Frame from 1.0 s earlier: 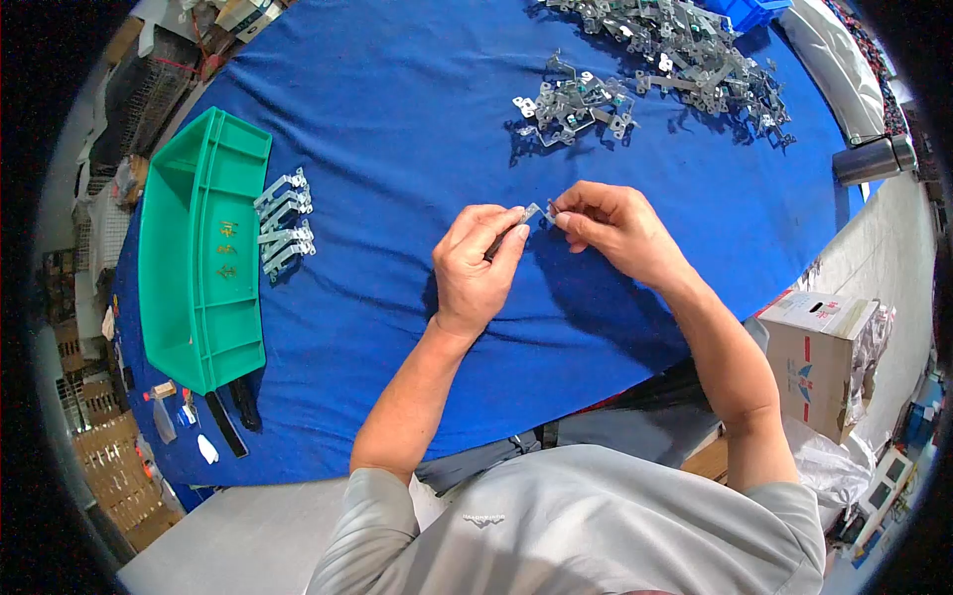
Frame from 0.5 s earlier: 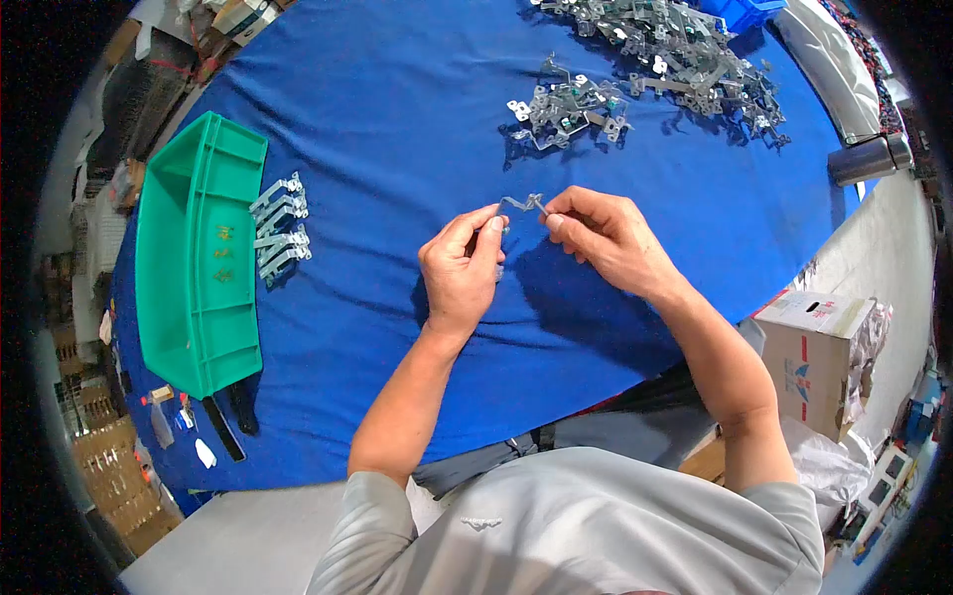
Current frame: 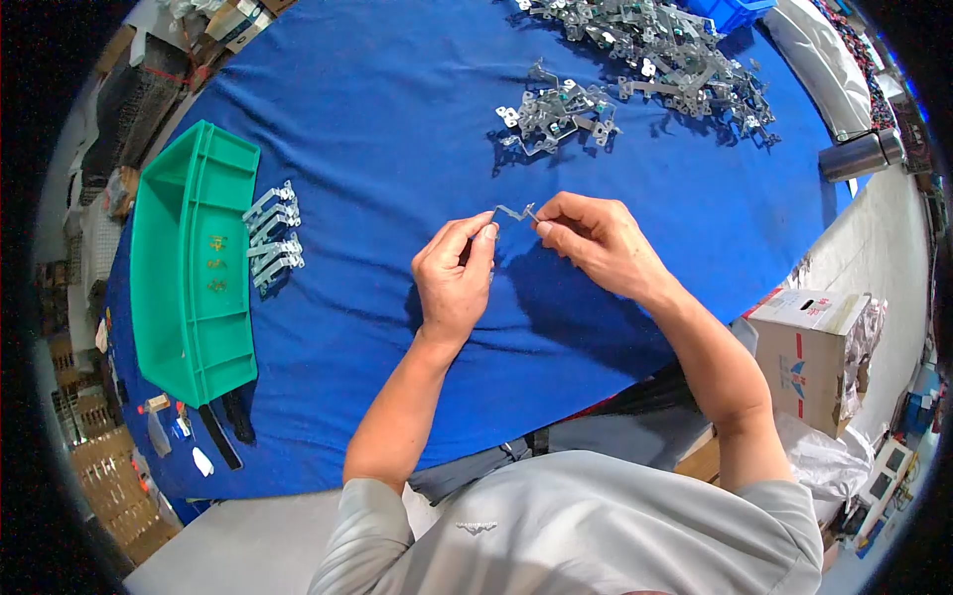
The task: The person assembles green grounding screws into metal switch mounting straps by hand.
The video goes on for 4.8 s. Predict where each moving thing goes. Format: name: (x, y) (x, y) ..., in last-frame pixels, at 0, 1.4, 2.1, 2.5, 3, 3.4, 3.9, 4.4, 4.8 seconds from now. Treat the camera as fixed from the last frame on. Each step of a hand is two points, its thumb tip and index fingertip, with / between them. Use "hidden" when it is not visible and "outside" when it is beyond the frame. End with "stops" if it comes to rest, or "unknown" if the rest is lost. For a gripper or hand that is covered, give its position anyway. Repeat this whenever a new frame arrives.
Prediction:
left hand: (490, 229)/(491, 216) (485, 229)/(489, 217) (498, 232)/(497, 216) (506, 239)/(509, 223) (490, 229)/(492, 215) (492, 231)/(492, 216) (506, 239)/(508, 222) (490, 228)/(490, 215) (495, 231)/(493, 217)
right hand: (542, 227)/(544, 229) (547, 216)/(546, 224) (549, 227)/(550, 221) (547, 218)/(551, 210) (545, 223)/(543, 226) (546, 226)/(547, 223) (548, 220)/(550, 212) (538, 228)/(537, 230) (544, 229)/(548, 223)

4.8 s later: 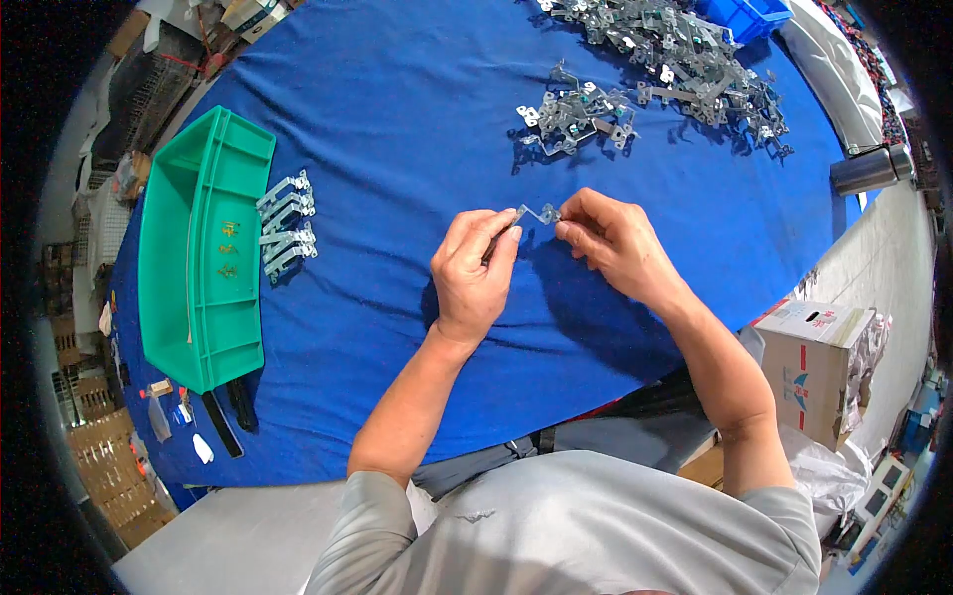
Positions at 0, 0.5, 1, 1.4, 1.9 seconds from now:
right hand: (562, 228)/(566, 222) (571, 207)/(569, 202) (559, 229)/(561, 227) (559, 226)/(562, 219) (573, 205)/(570, 206)

